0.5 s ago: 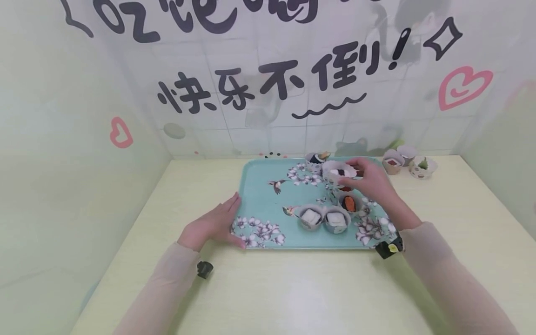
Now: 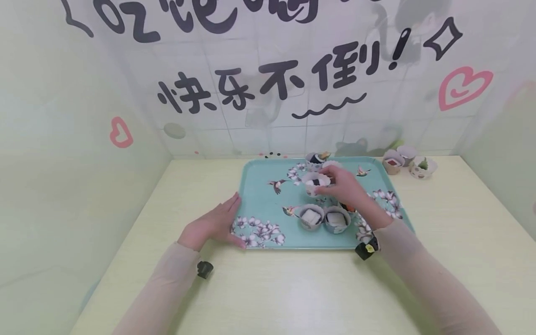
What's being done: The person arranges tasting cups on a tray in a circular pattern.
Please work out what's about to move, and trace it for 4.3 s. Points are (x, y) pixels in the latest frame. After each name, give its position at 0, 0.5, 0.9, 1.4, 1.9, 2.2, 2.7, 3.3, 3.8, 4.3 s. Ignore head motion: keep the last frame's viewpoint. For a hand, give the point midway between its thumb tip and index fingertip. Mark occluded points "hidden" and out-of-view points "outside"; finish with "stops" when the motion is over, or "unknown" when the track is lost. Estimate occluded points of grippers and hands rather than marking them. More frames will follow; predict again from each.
tasting cup with seaweed-banded white sushi: (316, 184) (305, 194) (300, 200) (298, 204) stops
right hand: (309, 182) (299, 191) (295, 199) (293, 200) (293, 200) (296, 196) (308, 184) (347, 164) (379, 158) (415, 143)

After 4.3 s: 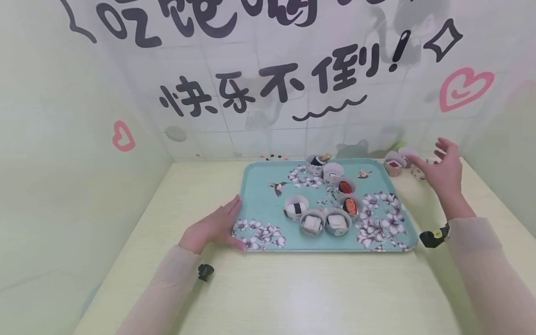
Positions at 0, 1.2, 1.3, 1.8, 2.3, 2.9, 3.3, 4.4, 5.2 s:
tasting cup with green-topped sushi: (421, 171) (424, 169) (425, 170) (427, 170) (425, 167) (395, 162) (371, 164) (305, 175) (295, 190)
right hand: (416, 145) (422, 167) (420, 167) (424, 168) (419, 164) (388, 160) (364, 162) (298, 174) (292, 186)

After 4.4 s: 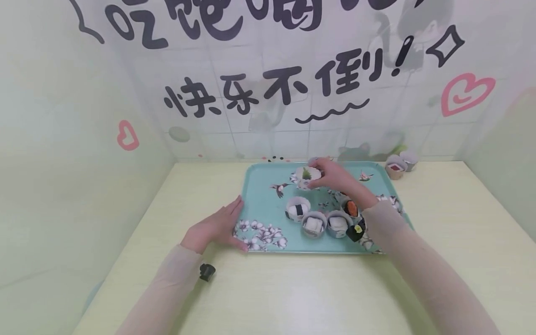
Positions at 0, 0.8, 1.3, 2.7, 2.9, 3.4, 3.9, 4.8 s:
tasting cup with green-topped sushi: (307, 177) (297, 191) stops
right hand: (300, 175) (294, 187) (296, 186) (345, 166) (358, 160) (383, 156) (394, 163) (390, 167)

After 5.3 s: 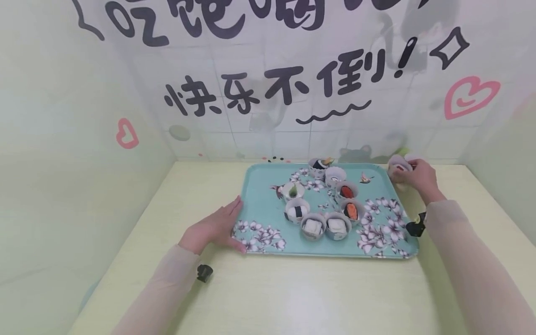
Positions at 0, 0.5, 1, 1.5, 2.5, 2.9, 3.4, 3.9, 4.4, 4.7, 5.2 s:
tasting cup with red-centered square sushi: (399, 168) (398, 166) (378, 159) (348, 156) (303, 168) (298, 174) (296, 181) stops
right hand: (393, 167) (392, 163) (370, 157) (340, 155) (296, 166) (291, 172) (289, 179) (293, 173) (316, 157) (335, 152) (374, 142)

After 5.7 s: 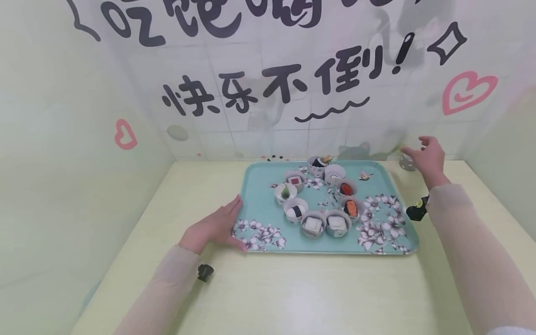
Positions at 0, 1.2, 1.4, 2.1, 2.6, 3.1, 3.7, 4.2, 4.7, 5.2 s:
tasting cup with white and yellow sushi: (408, 162) (409, 160) (409, 160) (397, 153) (359, 147) (313, 156) (301, 163) (299, 164) (301, 166) (303, 169)
right hand: (405, 142) (405, 159) (406, 158) (392, 149) (352, 145) (306, 153) (295, 162) (293, 164) (295, 166) (298, 168)

